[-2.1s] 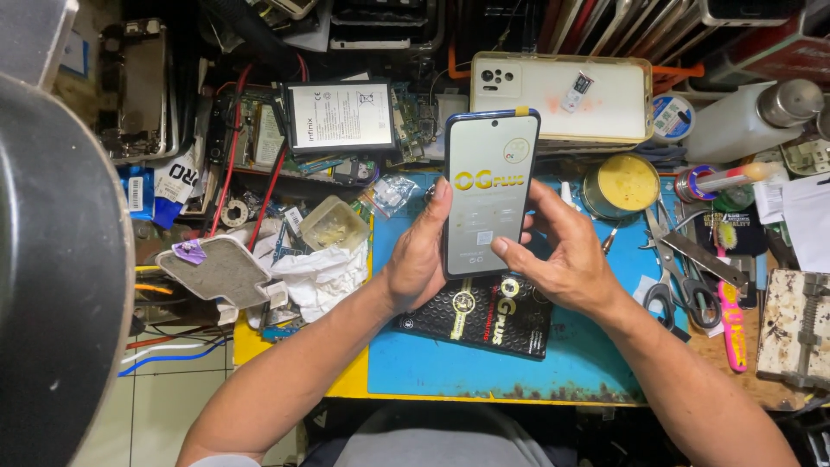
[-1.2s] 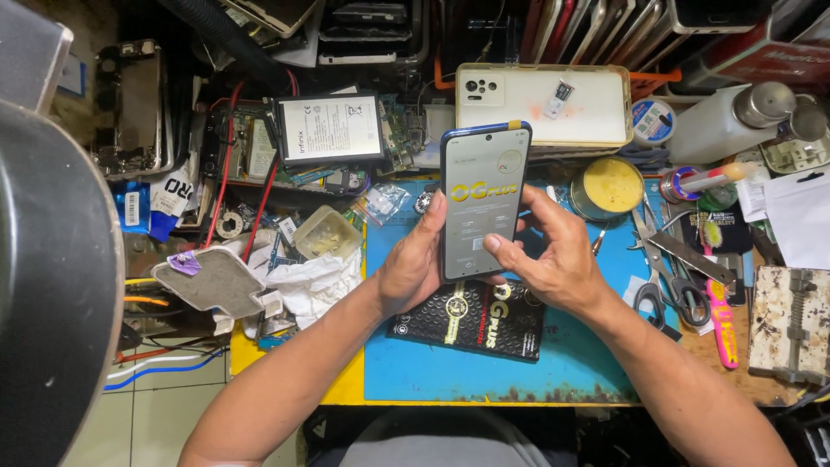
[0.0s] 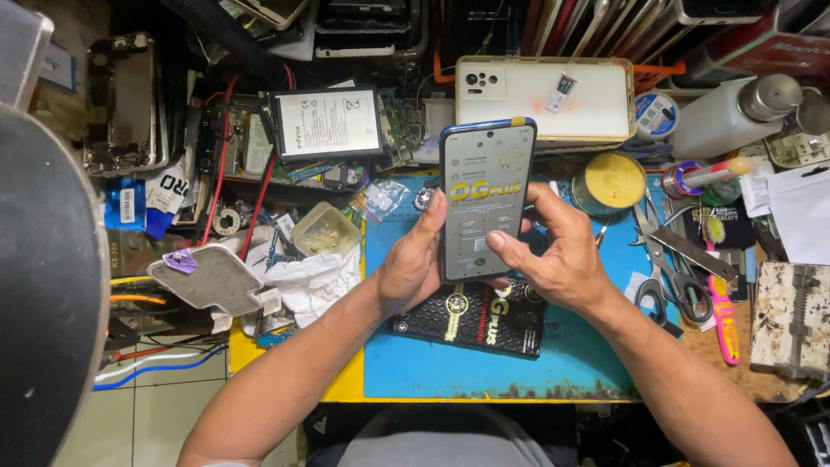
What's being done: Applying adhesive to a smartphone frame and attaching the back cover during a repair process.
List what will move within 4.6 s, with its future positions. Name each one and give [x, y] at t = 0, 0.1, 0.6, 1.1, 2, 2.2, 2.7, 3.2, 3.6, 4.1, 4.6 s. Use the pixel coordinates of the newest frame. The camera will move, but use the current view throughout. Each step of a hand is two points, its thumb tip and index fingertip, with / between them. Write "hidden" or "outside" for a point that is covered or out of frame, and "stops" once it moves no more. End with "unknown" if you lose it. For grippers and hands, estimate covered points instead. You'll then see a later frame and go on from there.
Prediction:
blue smartphone: [485, 200] [481, 198] [481, 194] [481, 196] [480, 197] [481, 197] [481, 197] [481, 197] [484, 208] [500, 226] [488, 212]
left hand: [441, 197]/[508, 190] [437, 194]/[507, 188] [434, 189]/[500, 181] [433, 194]/[498, 182] [435, 196]/[497, 181] [438, 198]/[500, 183] [438, 198]/[498, 182] [431, 190]/[503, 187] [442, 193]/[514, 198] [463, 216]/[521, 240] [445, 192]/[513, 216]
right hand: [491, 232]/[500, 203] [493, 238]/[496, 200] [486, 255]/[496, 188] [490, 258]/[500, 190] [488, 256]/[498, 193] [487, 255]/[499, 193] [489, 255]/[501, 195] [490, 254]/[497, 194] [518, 216]/[518, 180] [589, 181]/[565, 177] [518, 208]/[511, 177]

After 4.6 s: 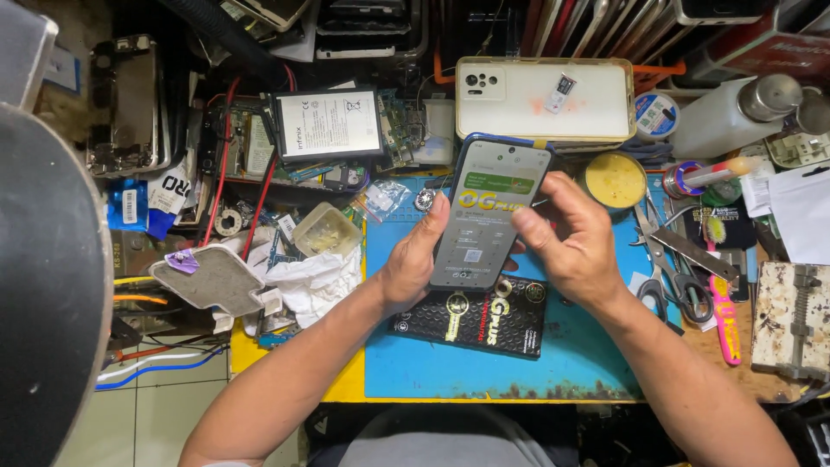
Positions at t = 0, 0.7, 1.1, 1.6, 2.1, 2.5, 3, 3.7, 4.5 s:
blue smartphone: [488, 213] [493, 217] [500, 225] [492, 222] [475, 205] [486, 217] [503, 239] [510, 244] [465, 197]
left hand: [444, 194]/[513, 217] [458, 211]/[520, 212] [462, 220]/[523, 217] [452, 203]/[519, 214] [432, 197]/[495, 192] [445, 203]/[513, 210] [469, 218]/[529, 244] [472, 229]/[533, 250] [411, 186]/[495, 197]
right hand: [518, 209]/[511, 178] [520, 213]/[518, 185] [531, 200]/[525, 191] [530, 203]/[519, 183] [490, 246]/[499, 163] [511, 224]/[522, 163] [564, 191]/[550, 171] [537, 202]/[546, 158] [468, 262]/[475, 200]

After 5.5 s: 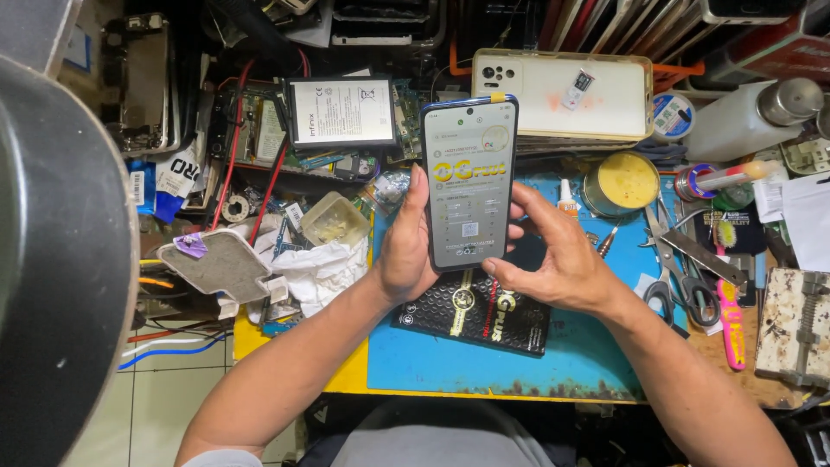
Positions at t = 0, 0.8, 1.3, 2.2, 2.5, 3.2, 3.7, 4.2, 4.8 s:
blue smartphone: [469, 182] [466, 185] [489, 204] [507, 260] [503, 235] [508, 225] [505, 226] [530, 233] [533, 235]
left hand: [419, 172]/[498, 170] [418, 177]/[490, 167] [476, 207]/[520, 222] [503, 233]/[539, 295] [505, 224]/[505, 218] [503, 223]/[497, 207] [507, 235]/[535, 231] [511, 263]/[541, 251] [517, 262]/[545, 225]
right hand: [488, 264]/[489, 183] [504, 240]/[517, 181] [554, 202]/[566, 147] [577, 217]/[561, 200] [557, 204]/[573, 143] [564, 186]/[568, 156] [562, 188]/[569, 154] [504, 241]/[550, 178] [553, 201]/[553, 185]

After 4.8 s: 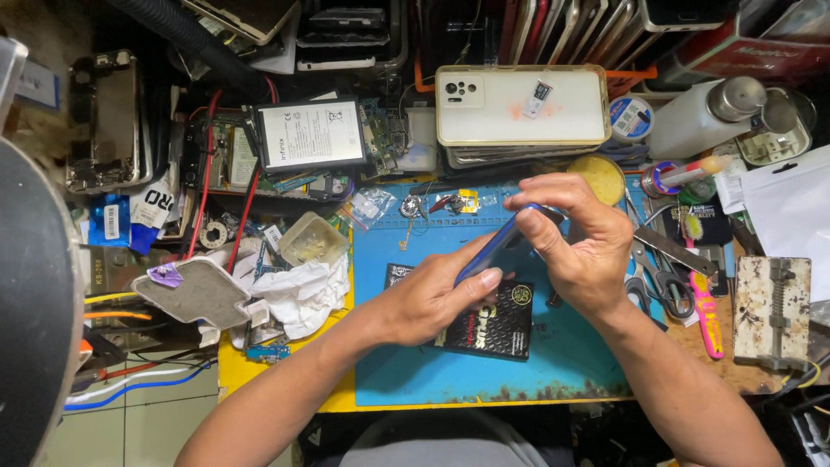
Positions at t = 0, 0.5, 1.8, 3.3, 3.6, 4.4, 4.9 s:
blue smartphone: [503, 245] [509, 214] [461, 235] [432, 206] [433, 206] [427, 220] [435, 236]
left hand: [489, 273]/[516, 234] [472, 244]/[482, 194] [447, 210]/[444, 209] [411, 192]/[409, 191] [445, 209]/[422, 173] [420, 210]/[420, 165] [413, 196]/[467, 204]
right hand: [518, 211]/[518, 195] [503, 235]/[551, 163] [503, 214]/[495, 214] [481, 237]/[468, 228] [487, 241]/[476, 228] [444, 321]/[443, 262] [432, 345]/[443, 294]

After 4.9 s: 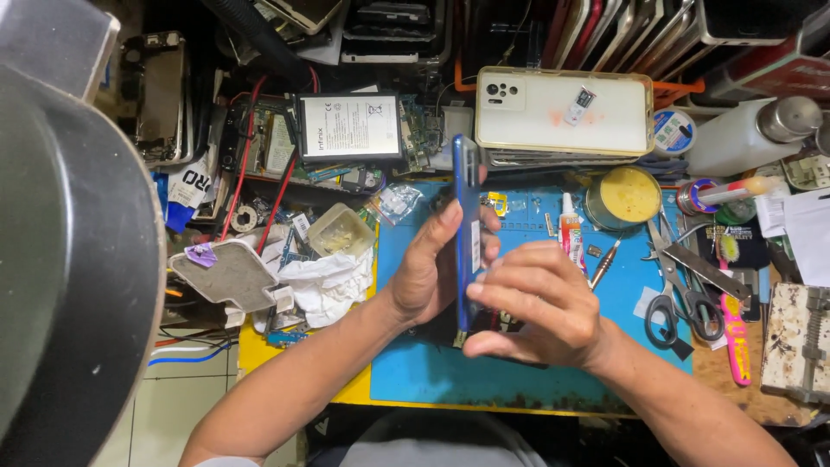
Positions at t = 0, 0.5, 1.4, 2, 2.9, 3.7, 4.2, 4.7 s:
blue smartphone: [467, 233] [503, 273] [502, 264] [500, 256] [496, 254] [470, 225] [483, 238] [494, 250]
left hand: [448, 192]/[500, 204] [518, 287]/[538, 275] [517, 263]/[503, 294] [528, 256]/[527, 286] [502, 243]/[507, 259] [477, 218]/[485, 205] [494, 232]/[505, 220] [509, 246]/[517, 240]
right hand: [456, 343]/[472, 293] [505, 264]/[539, 193] [556, 214]/[561, 194] [556, 210]/[563, 197] [527, 232]/[558, 185] [507, 251]/[509, 259] [527, 238]/[524, 231] [542, 220]/[535, 245]

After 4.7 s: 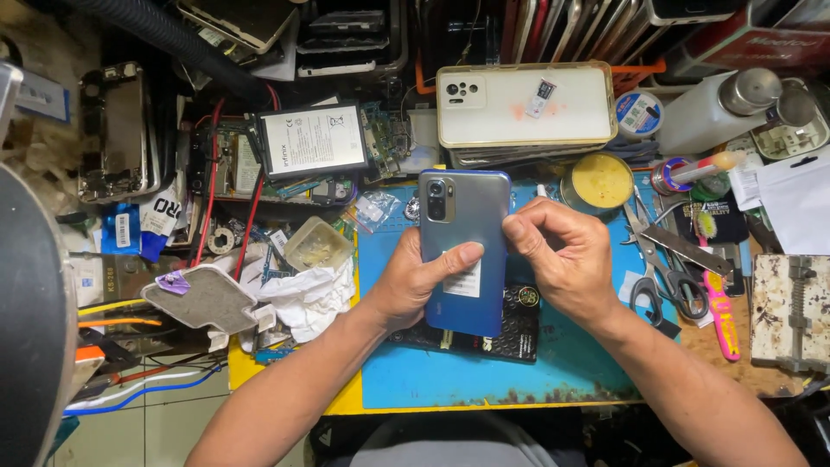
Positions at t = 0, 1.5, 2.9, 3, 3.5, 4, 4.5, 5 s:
blue smartphone: [464, 250] [410, 209] [472, 257] [473, 258] [445, 225] [438, 222] [444, 221] [448, 215]
left hand: [478, 245]/[486, 238] [404, 192]/[459, 183] [463, 228]/[497, 203] [463, 227]/[500, 206] [422, 218]/[449, 173] [428, 230]/[441, 177] [433, 233]/[447, 173] [457, 233]/[478, 189]
right hand: [508, 217]/[506, 242] [464, 294]/[444, 292] [451, 338]/[511, 173] [456, 332]/[513, 174] [448, 309]/[469, 254] [460, 284]/[464, 267] [460, 282]/[466, 267] [462, 274]/[455, 266]

